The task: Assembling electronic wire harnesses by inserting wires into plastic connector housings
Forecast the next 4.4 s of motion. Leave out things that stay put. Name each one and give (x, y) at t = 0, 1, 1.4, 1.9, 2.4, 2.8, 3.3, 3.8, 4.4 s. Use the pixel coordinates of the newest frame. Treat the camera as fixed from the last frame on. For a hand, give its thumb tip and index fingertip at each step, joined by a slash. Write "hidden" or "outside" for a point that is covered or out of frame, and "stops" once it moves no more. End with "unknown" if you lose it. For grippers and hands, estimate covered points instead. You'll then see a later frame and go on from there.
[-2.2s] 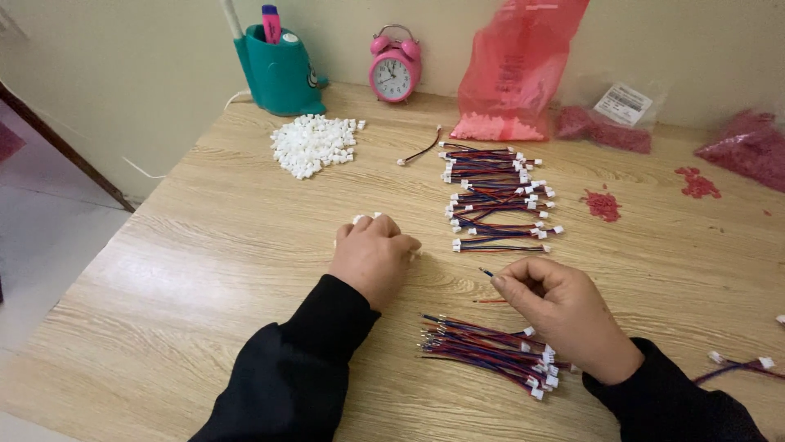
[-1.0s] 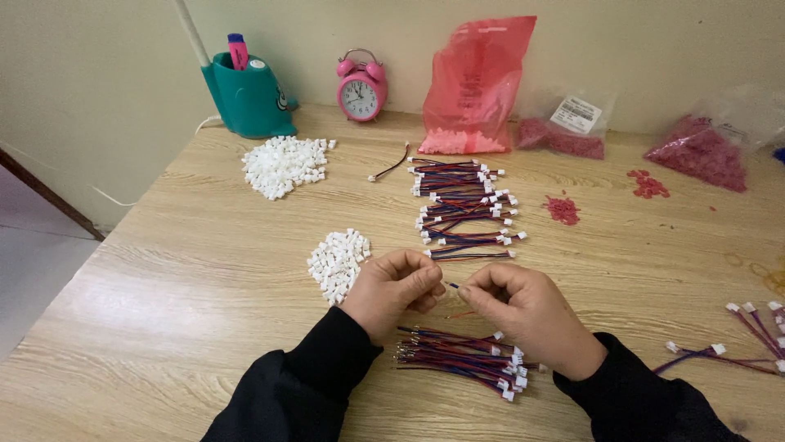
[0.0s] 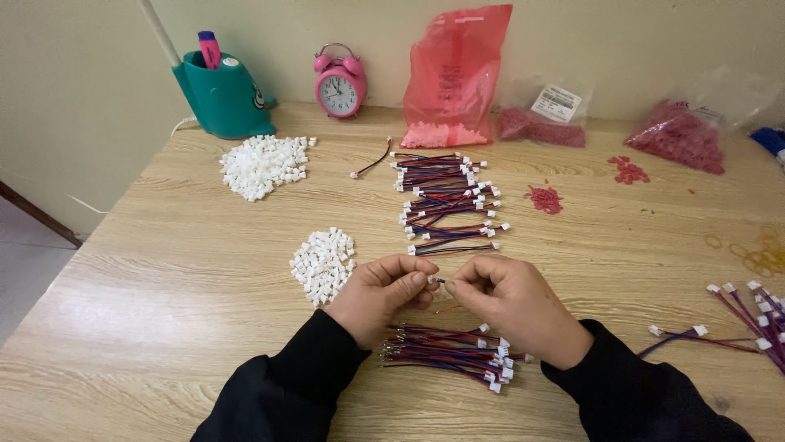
three-color wire harness: (456, 289) (457, 291) (453, 291) (445, 280) (447, 279) (448, 278) (447, 280) (447, 278) (458, 250)
white connector housing: (432, 280) (440, 288) (439, 287) (429, 275) (430, 275) (430, 275) (431, 276) (434, 275) (426, 253)
left hand: (423, 274)/(430, 268) (431, 283)/(437, 277) (432, 282)/(438, 277) (424, 271)/(430, 265) (424, 272)/(432, 266) (425, 274)/(433, 268) (426, 275)/(433, 268) (429, 271)/(435, 265) (425, 259)/(428, 247)
right hand: (454, 286)/(455, 292) (450, 295)/(451, 297) (452, 293)/(450, 294) (439, 291)/(439, 291) (455, 280)/(458, 283) (455, 280)/(458, 285) (453, 277)/(456, 282) (444, 278)/(454, 286) (475, 285)/(470, 285)

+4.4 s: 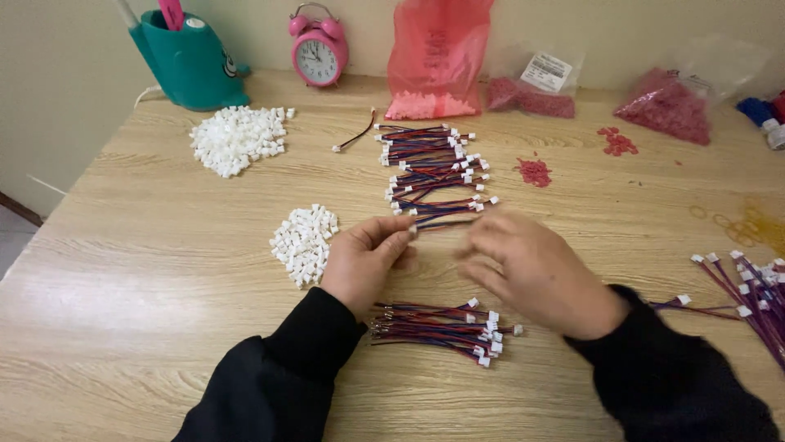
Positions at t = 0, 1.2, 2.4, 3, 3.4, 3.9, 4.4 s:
three-color wire harness: hidden (446, 244) (443, 232) (440, 248) (440, 253) (437, 248) (440, 259)
left hand: (412, 235)/(415, 222) (429, 250)/(428, 237) (390, 236)/(398, 233) (419, 256)/(422, 242) (425, 250)/(425, 245) (417, 239)/(423, 246) (428, 253)/(430, 256)
right hand: (464, 260)/(458, 260) (478, 234)/(465, 241) (491, 232)/(484, 222) (456, 254)/(450, 257) (454, 258)/(447, 260) (450, 244)/(441, 251) (444, 258)/(448, 272)

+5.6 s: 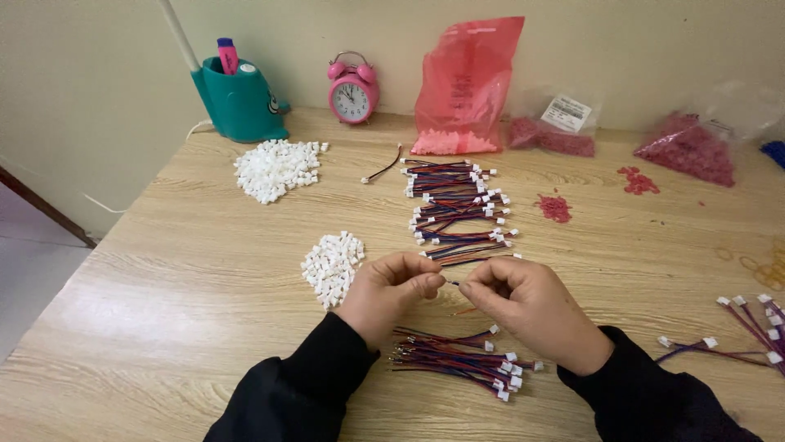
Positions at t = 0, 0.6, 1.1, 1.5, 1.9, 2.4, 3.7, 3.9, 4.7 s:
three-color wire harness: (471, 292) (466, 293) (466, 295) (466, 294) (466, 296) (465, 292) (439, 265) (428, 255) (404, 232)
white connector housing: (442, 279) (442, 283) (445, 285) (449, 287) (451, 290) (449, 287) (432, 264) (424, 258) (394, 237)
left hand: (440, 280)/(438, 274) (437, 281)/(440, 274) (442, 286)/(443, 274) (445, 286)/(446, 277) (448, 287)/(450, 277) (445, 287)/(447, 277) (430, 267)/(434, 256) (419, 263)/(423, 251) (390, 240)/(394, 234)
right hand: (464, 287)/(473, 301) (466, 292)/(464, 297) (466, 292)/(467, 299) (465, 293)/(470, 299) (467, 296)/(465, 302) (466, 291)/(463, 297) (443, 267)/(440, 271) (426, 257)/(427, 265) (404, 231)/(397, 226)

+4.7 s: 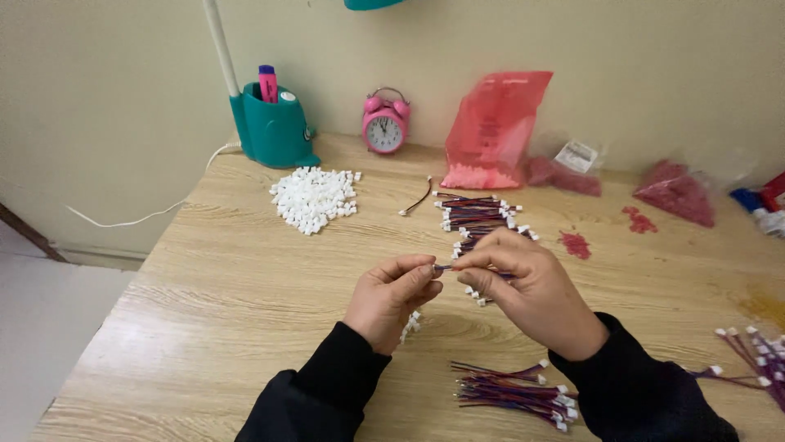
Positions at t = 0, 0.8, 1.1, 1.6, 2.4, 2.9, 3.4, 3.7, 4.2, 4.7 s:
three-color wire harness: (454, 268) (458, 269) (468, 273) (494, 281) (506, 279) (510, 282) (507, 239) (515, 244) hidden hidden
three-color wire harness: hidden (501, 373) (501, 373) (501, 373) (501, 373) (501, 373) (501, 373) (526, 368) (546, 327) (558, 325)
white connector housing: (437, 268) (437, 270) (446, 274) (467, 280) (479, 279) (486, 280) (472, 243) hidden hidden hidden
bundle of half-finished wire harnesses: (510, 395) (510, 395) (510, 395) (510, 395) (510, 395) (510, 395) (510, 395) (510, 395) (515, 422) (496, 411)
left hand: (430, 269)/(431, 260) (430, 274)/(429, 255) (440, 277)/(438, 258) (461, 281)/(459, 262) (476, 279)/(473, 260) (487, 281)/(482, 260) (461, 257)/(465, 247) (526, 358)/(504, 357) (489, 382)/(485, 369) (551, 329)/(553, 327)
right hand: (460, 274)/(453, 268) (460, 276)/(465, 278) (474, 276)/(480, 279) (500, 282)/(508, 285) (520, 278)/(527, 286) (520, 273)/(526, 285) (537, 331)/(528, 323) (542, 371)/(538, 359) (594, 318)/(583, 315) (571, 330)/(560, 324)

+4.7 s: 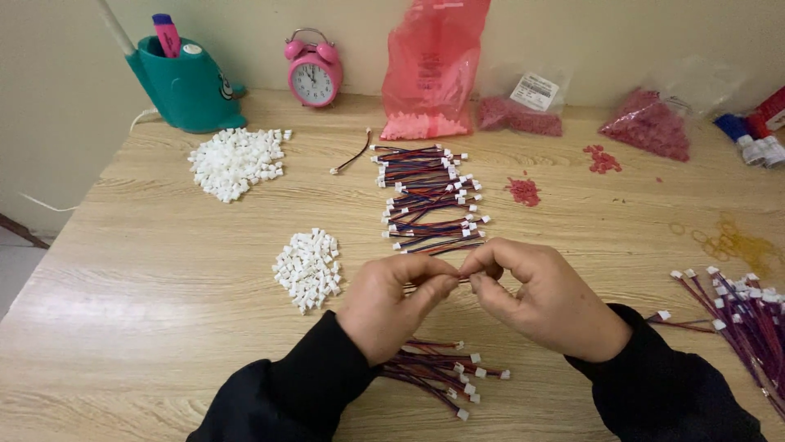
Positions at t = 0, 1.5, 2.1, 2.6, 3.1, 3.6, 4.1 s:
three-color wire harness: (464, 279) (411, 279) (413, 274) (391, 317) (420, 302) (426, 301) (442, 288)
left hand: (454, 282)/(458, 282) (396, 280)/(398, 279) (390, 278)/(389, 285) (378, 320)/(379, 325) (347, 267)/(334, 261) (343, 262)/(337, 265) (397, 281)/(406, 266)
right hand: (473, 282)/(463, 277) (412, 276)/(411, 283) (415, 273)/(417, 281) (393, 316)/(402, 326) (411, 299)/(414, 309) (414, 296)/(419, 308) (430, 286)/(435, 298)

